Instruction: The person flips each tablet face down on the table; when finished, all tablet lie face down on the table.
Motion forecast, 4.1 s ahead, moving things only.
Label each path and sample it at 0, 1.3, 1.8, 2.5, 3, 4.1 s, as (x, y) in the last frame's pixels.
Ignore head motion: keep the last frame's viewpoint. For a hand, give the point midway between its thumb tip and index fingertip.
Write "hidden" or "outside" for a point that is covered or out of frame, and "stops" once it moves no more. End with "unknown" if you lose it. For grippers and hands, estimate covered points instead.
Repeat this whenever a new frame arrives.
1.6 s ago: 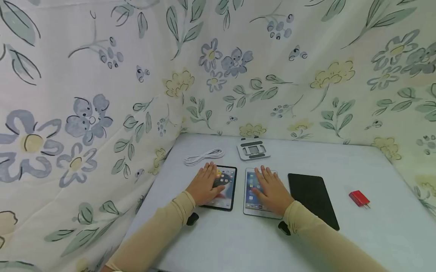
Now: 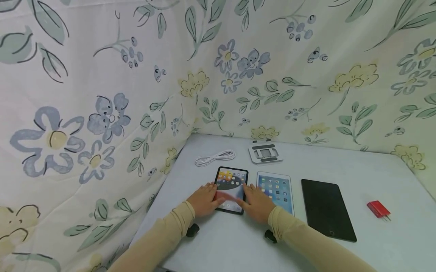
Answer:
gray tablet with black bezel: (230, 190) (235, 181) (236, 186) (230, 182) (222, 183) (227, 186)
left hand: (220, 193) (229, 190) (236, 186) (224, 178) (211, 179) (213, 183)
right hand: (239, 192) (243, 179) (238, 180) (230, 194) (230, 198) (234, 201)

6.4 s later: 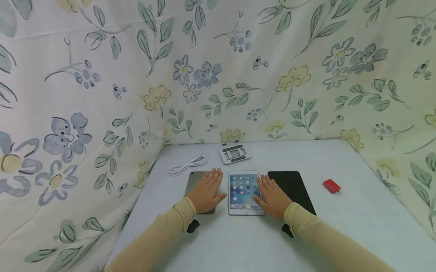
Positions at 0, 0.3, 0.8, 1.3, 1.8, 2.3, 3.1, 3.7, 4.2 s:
left hand: (223, 184) (225, 188) (230, 195) (230, 197) (230, 197) (231, 198) stops
right hand: (256, 190) (255, 191) (255, 193) (255, 193) (256, 193) (255, 194) (250, 189) (256, 180) (259, 175)

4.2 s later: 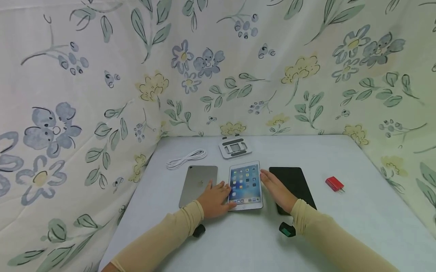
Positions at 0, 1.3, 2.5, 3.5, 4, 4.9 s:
gold tablet with white bezel: (245, 186) (241, 183) (236, 189) (240, 191) stops
left hand: (234, 196) (241, 178) (225, 188) (232, 194) (231, 198) (244, 193)
right hand: (262, 173) (244, 174) (246, 191) (249, 190) (248, 193) (293, 194)

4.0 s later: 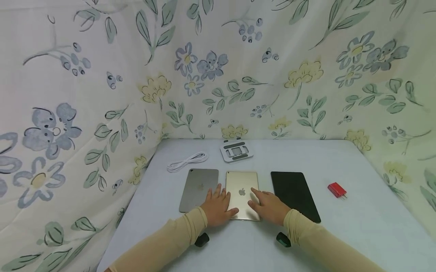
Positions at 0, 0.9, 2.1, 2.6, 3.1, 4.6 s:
left hand: (233, 203) (246, 198) (280, 210) (284, 213) (286, 210) (294, 205)
right hand: (250, 198) (296, 199) (310, 206) (307, 206) (308, 205) (307, 192)

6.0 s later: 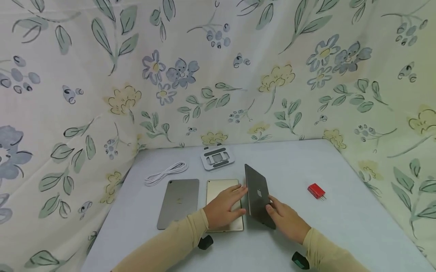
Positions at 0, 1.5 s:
black tablet with dark gray back: (260, 196) (267, 202)
left hand: (247, 199) (255, 215)
right hand: (267, 202) (277, 205)

